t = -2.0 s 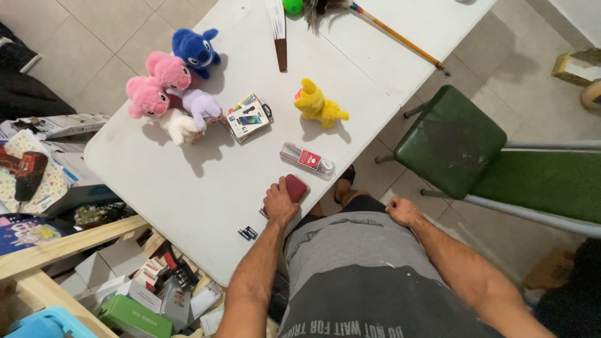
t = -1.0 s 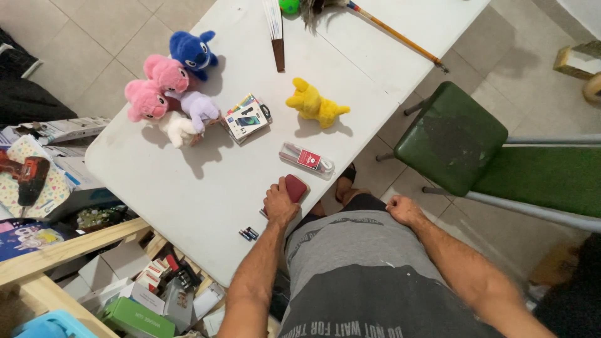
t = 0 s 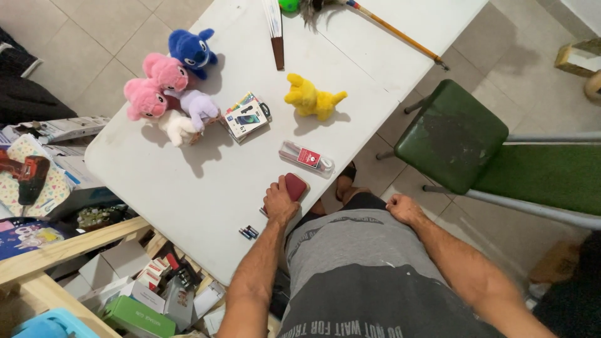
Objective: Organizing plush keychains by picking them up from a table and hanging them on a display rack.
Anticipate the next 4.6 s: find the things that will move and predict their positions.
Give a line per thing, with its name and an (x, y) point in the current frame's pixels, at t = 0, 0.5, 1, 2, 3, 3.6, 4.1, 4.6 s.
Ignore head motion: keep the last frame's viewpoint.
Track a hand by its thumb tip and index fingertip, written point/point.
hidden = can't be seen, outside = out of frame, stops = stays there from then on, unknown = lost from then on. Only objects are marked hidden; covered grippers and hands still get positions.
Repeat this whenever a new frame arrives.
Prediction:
yellow plush toy: (312, 99) (312, 99) (312, 99) (312, 99) (312, 99) hidden hidden outside
left hand: (297, 205)/(282, 178) (297, 205)/(282, 178) (297, 206)/(282, 178) (297, 205)/(282, 177) (302, 189)/(285, 173) (359, 65)/(361, 74) unknown
right hand: (385, 206)/(387, 206) (385, 206)/(387, 207) (385, 206)/(388, 207) (385, 206)/(388, 207) (390, 208)/(391, 209) (395, 241)/(394, 243) (412, 270)/(412, 270) (576, 265)/(580, 252)

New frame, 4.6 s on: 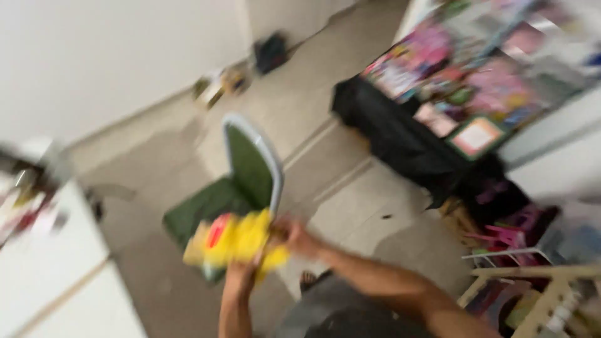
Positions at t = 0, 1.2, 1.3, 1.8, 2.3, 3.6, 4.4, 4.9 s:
yellow plush toy: (239, 240) outside outside outside outside outside outside outside
left hand: (261, 250)/(251, 238) (362, 56)/(380, 61) (367, 46)/(385, 53) (399, 66)/(400, 82) (466, 37)/(465, 44) (441, 57)/(435, 63) stops
right hand: (269, 248)/(263, 235) (378, 81)/(384, 75) (381, 82)/(389, 76) (415, 71)/(408, 74) (533, 20)/(539, 3) outside outside outside

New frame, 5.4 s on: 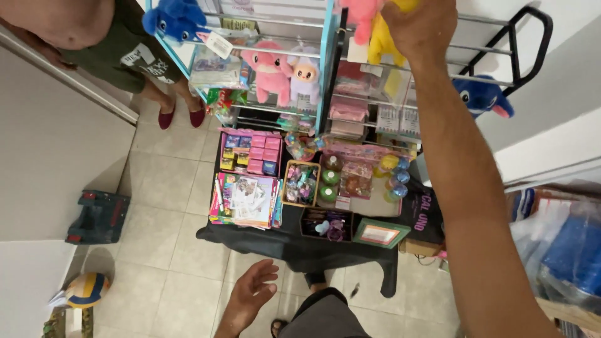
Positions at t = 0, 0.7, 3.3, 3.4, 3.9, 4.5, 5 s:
yellow plush toy: (387, 36) (403, 42) hidden (414, 39) (406, 39) (364, 39) (364, 25)
left hand: (275, 281)/(273, 262) (272, 278)/(269, 259) (249, 292)/(244, 274) (249, 291)/(246, 275) (259, 283)/(255, 272) (256, 294)/(252, 277) (262, 292)/(258, 276)
right hand: (384, 1)/outside (412, 29)/(436, 14) unknown

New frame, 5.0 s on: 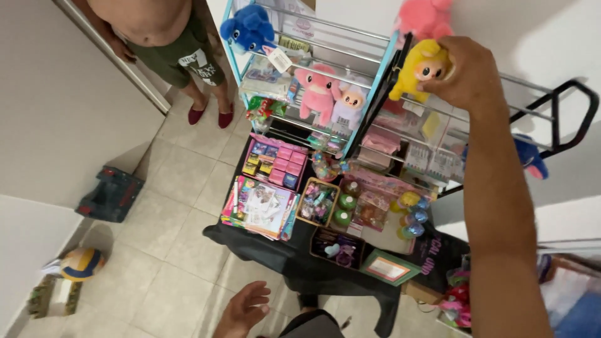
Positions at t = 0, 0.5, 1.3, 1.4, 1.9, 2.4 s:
yellow plush toy: (421, 69) (436, 78) (430, 70) (431, 75) stops
right hand: (420, 86)/(435, 46) (432, 97)/(445, 62) (422, 82)/(443, 62) (426, 84)/(444, 74) (415, 78)/(440, 65) (423, 80)/(433, 77)

